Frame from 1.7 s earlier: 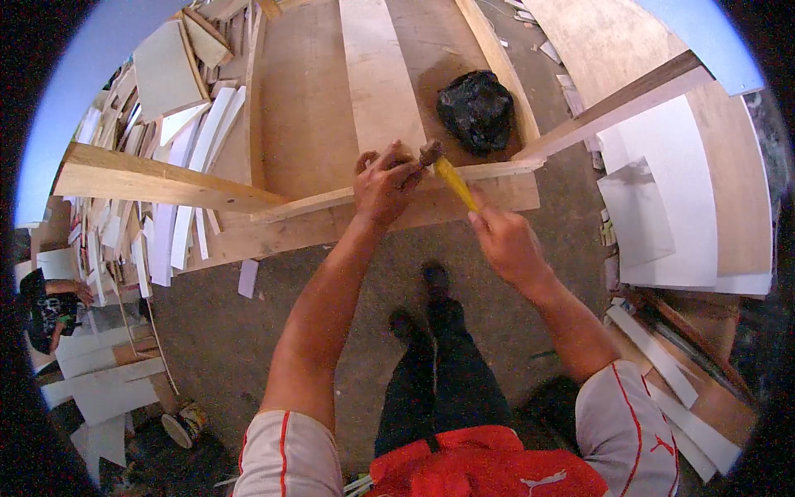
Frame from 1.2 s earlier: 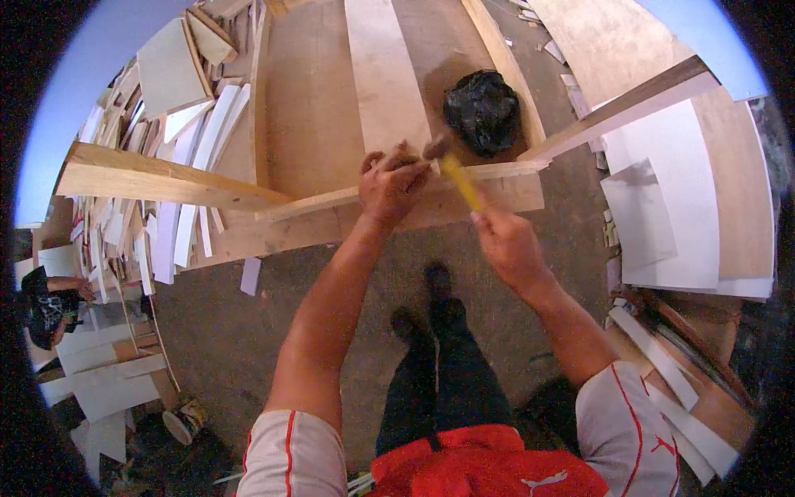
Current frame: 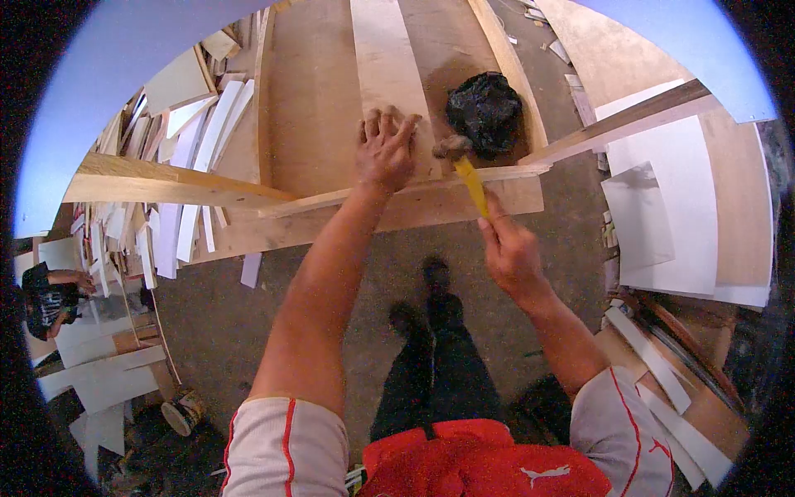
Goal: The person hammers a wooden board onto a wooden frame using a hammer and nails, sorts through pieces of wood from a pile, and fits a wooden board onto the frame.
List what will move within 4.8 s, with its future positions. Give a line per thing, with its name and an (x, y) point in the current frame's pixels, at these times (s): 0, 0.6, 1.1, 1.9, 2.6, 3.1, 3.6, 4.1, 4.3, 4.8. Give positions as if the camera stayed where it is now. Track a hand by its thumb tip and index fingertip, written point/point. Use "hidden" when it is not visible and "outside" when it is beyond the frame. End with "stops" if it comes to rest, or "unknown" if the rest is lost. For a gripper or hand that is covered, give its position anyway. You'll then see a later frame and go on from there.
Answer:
yellow-handled hammer: (472, 184) (467, 186) (473, 184) (454, 196) (464, 185) (453, 192) (469, 178) (460, 134) (459, 130) (468, 139)
left hand: (411, 136)/(415, 116) (410, 139)/(415, 118) (407, 138)/(414, 117) (406, 137)/(412, 115) (407, 138)/(416, 115) (404, 137)/(409, 115) (393, 135)/(373, 129) (380, 131)/(370, 154) stops
right hand: (480, 223)/(485, 190) (471, 226)/(477, 189) (476, 226)/(483, 193) (465, 229)/(471, 198) (471, 224)/(478, 191) (465, 223)/(471, 192) (475, 207)/(484, 181) (468, 156)/(476, 149) (469, 151)/(476, 146) (487, 108)/(487, 109)

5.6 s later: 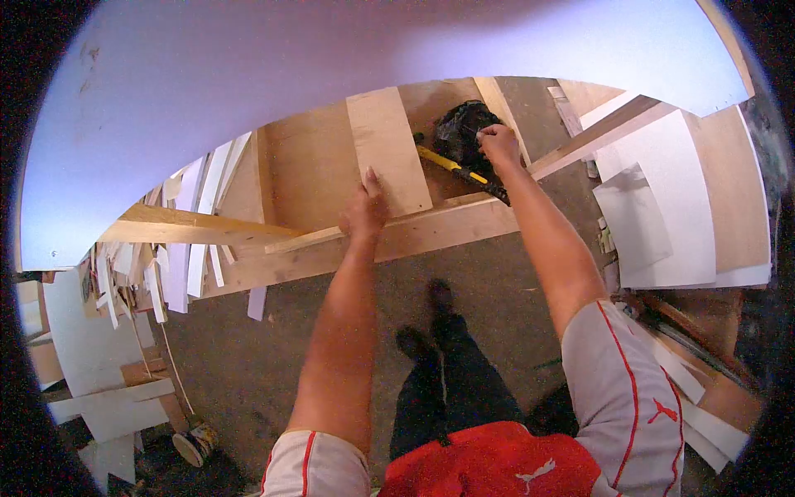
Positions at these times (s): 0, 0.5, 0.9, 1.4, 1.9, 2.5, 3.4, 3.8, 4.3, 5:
small metal nail: hidden hidden hidden hidden hidden hidden hidden (432, 157) (379, 193) hidden
left hand: (371, 172)/(368, 190) (372, 171)/(367, 192) (370, 171)/(368, 193) (372, 171)/(367, 193) (369, 172)/(369, 189) (373, 171)/(374, 191) (372, 176)/(369, 181) (369, 178)/(359, 174) (368, 195)/(374, 191) (405, 189)/(400, 169)
right hand: (479, 134)/(482, 133) (479, 130)/(476, 134) (473, 137)/(472, 135) (465, 124)/(467, 129) (476, 132)/(473, 130) (474, 141)/(476, 138) (468, 131)/(465, 125) (441, 144)/(438, 143) (390, 185)/(384, 192) (466, 133)/(466, 129)

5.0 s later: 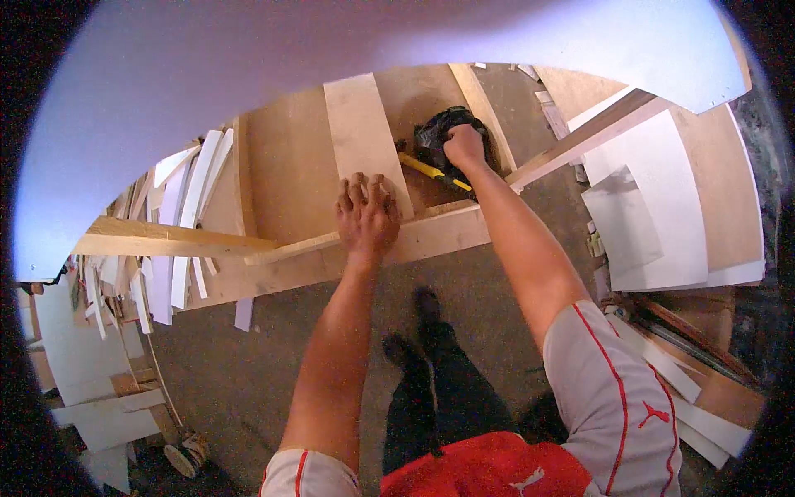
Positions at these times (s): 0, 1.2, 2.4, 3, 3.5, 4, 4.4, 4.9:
yellow-handled hammer: (436, 174) (436, 174) (436, 174) (436, 174) (436, 174) (432, 178) (442, 194) (454, 204)
small metal nail: hidden hidden hidden (439, 133) (363, 193) (350, 208) (353, 220) (357, 220)
left hand: (386, 198)/(380, 177) (386, 197)/(379, 176) (385, 195)/(378, 176) (388, 194)/(377, 176) (360, 187)/(364, 190) (353, 206)/(346, 203) (356, 220)/(351, 214) (358, 221)/(354, 217)
right hand: (449, 138)/(449, 135) (453, 132)/(460, 140) (461, 148)/(464, 146) (444, 141)/(441, 145) (417, 176)/(429, 167) (452, 189)/(463, 184) (469, 220)/(480, 208) (482, 241)/(491, 231)

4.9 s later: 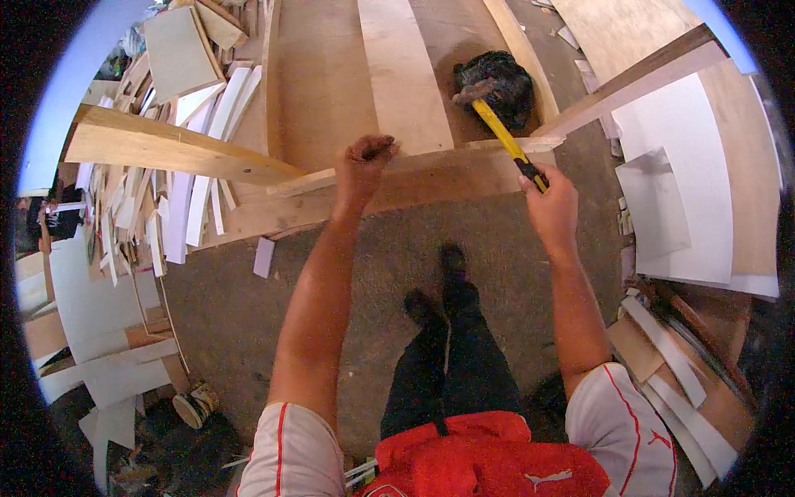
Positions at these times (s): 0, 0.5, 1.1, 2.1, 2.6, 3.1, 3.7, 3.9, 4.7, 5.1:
yellow-handled hammer: (499, 132) (475, 159) (470, 165) (431, 165) (427, 161) (458, 163) (434, 161) (433, 158) (431, 151) (426, 160)
left hand: (394, 147)/(390, 142) (395, 147)/(389, 144) (396, 146)/(390, 142) (399, 152)/(393, 145) (398, 152)/(393, 146) (376, 137)/(373, 120) (403, 100)/(393, 83) (401, 98)/(392, 80) stops
right hand: (526, 178)/(535, 170) (493, 209)/(499, 198) (487, 217)/(492, 209) (465, 217)/(463, 177) (464, 218)/(460, 175) (486, 219)/(487, 179) (472, 220)/(470, 177) (471, 217)/(468, 174) (475, 216)/(465, 173) (473, 223)/(459, 183)

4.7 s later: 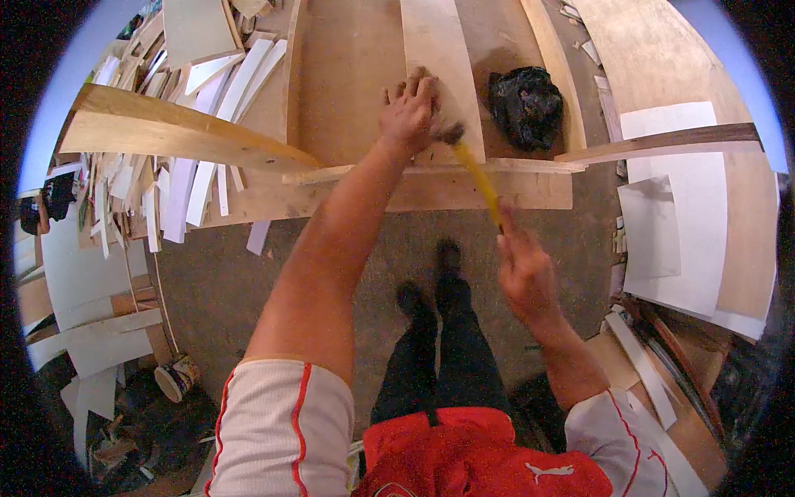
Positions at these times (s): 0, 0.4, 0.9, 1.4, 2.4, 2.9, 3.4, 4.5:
yellow-handled hammer: (477, 178) (469, 184) (469, 164) (480, 142) (484, 148) (482, 142) (470, 176) (474, 171)
right hand: (504, 244)/(504, 203) (500, 248)/(495, 210) (507, 229)/(500, 185) (523, 172)/(508, 146) (531, 170)/(512, 141) (517, 209)/(513, 161) (514, 228)/(503, 188) (506, 224)/(504, 181)

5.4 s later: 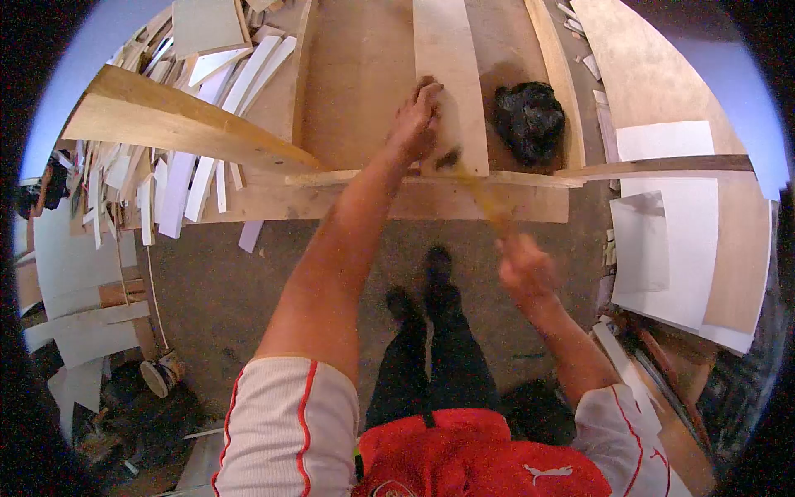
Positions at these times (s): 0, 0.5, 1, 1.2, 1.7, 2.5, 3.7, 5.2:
yellow-handled hammer: (479, 193) (469, 188) (491, 174) (471, 187) (474, 190) (511, 167) hidden hidden
left hand: (436, 114)/(438, 90) (434, 106)/(432, 86) (435, 109)/(437, 86) (436, 113)/(436, 89) (434, 112)/(436, 86) (433, 105)/(425, 77) (221, 114)/(143, 99) unknown
right hand: (503, 244)/(501, 207) (503, 246)/(500, 206) (506, 242)/(512, 203) (503, 242)/(499, 203) (500, 243)/(500, 205) (522, 214)/(531, 181) (709, 183)/(736, 173) (774, 168)/(749, 142)

